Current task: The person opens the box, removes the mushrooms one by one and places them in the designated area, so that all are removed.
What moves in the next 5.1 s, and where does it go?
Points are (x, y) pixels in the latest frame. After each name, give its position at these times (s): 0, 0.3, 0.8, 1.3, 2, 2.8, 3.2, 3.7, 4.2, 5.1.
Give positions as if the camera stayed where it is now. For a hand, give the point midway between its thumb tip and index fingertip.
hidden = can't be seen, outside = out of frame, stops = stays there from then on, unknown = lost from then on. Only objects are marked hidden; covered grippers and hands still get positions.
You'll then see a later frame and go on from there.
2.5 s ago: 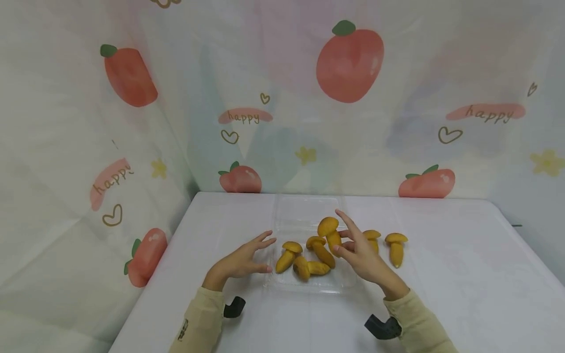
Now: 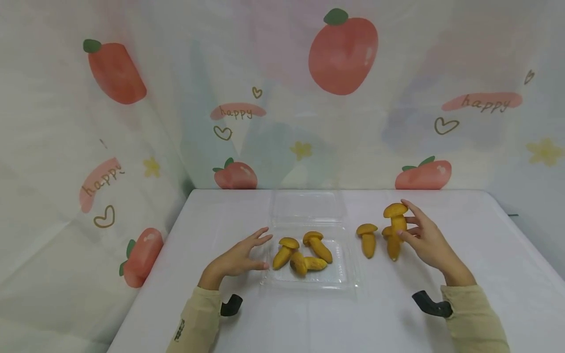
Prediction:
yellow mushroom: (397, 219) (401, 222) (414, 226) (419, 235) (417, 242) stops
right hand: (407, 215) (410, 218) (423, 223) (431, 228) (429, 235) (427, 232) (431, 228) (429, 223) (409, 218) (359, 231)

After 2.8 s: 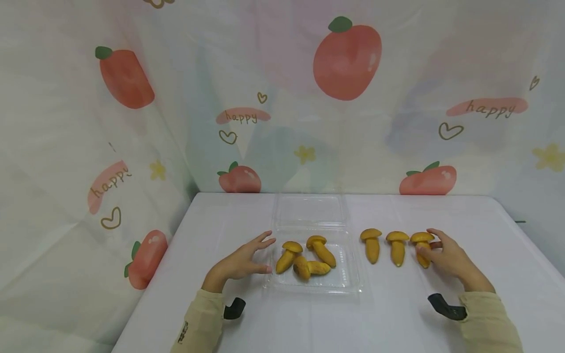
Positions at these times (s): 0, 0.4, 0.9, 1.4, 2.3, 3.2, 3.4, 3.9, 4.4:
right hand: (432, 237) (436, 233) (434, 228) (413, 223) (362, 235) (320, 256) (316, 257) stops

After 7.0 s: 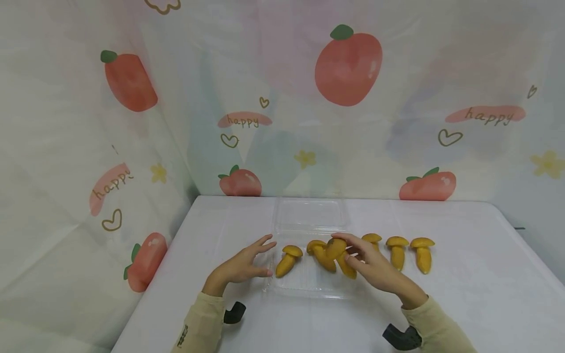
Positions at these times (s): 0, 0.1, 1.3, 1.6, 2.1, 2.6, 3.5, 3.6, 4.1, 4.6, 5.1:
yellow mushroom: (341, 257) (344, 257) (372, 256) (377, 256) (395, 250) (415, 245) (445, 245) (448, 246) (454, 255) (449, 257) (449, 257)
right hand: (346, 245) (351, 245) (375, 244) (381, 245) (401, 240) (423, 237) (452, 235) (456, 237) (464, 244) stops

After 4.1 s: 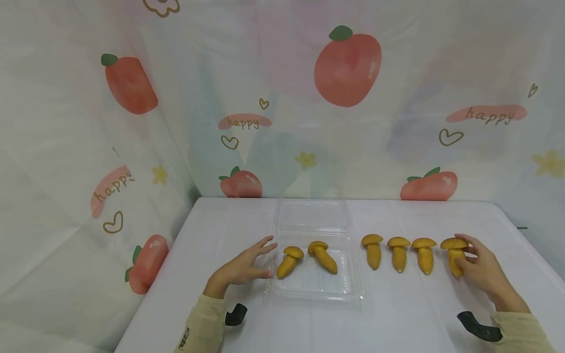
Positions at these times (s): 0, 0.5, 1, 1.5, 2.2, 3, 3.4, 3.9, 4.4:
right hand: (466, 245) (463, 248) (464, 246) (469, 242) (455, 231) (401, 239) (375, 246) (344, 250) (327, 254)

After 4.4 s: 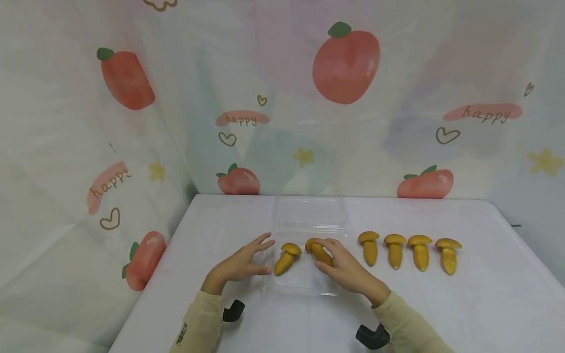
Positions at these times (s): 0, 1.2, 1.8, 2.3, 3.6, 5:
yellow mushroom: (320, 252) (318, 249) (330, 243) (341, 241) (392, 238) (449, 235)
right hand: (324, 251) (325, 246) (335, 239) (347, 235) (398, 232) (458, 226)

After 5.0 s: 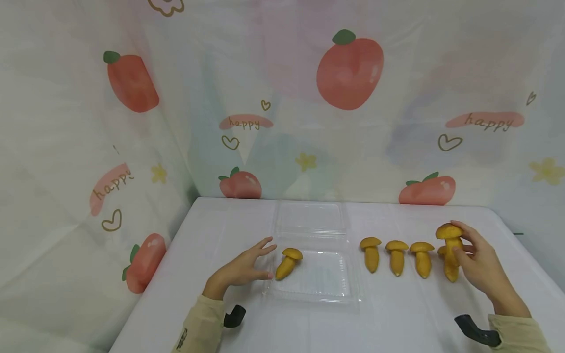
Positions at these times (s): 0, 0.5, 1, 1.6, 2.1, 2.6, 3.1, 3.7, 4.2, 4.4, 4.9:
yellow mushroom: (452, 242) (474, 245) (488, 254) (487, 265) (482, 265) stops
right hand: (460, 233) (484, 235) (501, 245) (502, 256) (499, 256) (500, 254) (503, 251) (472, 234) (427, 234) (415, 237) (381, 245)

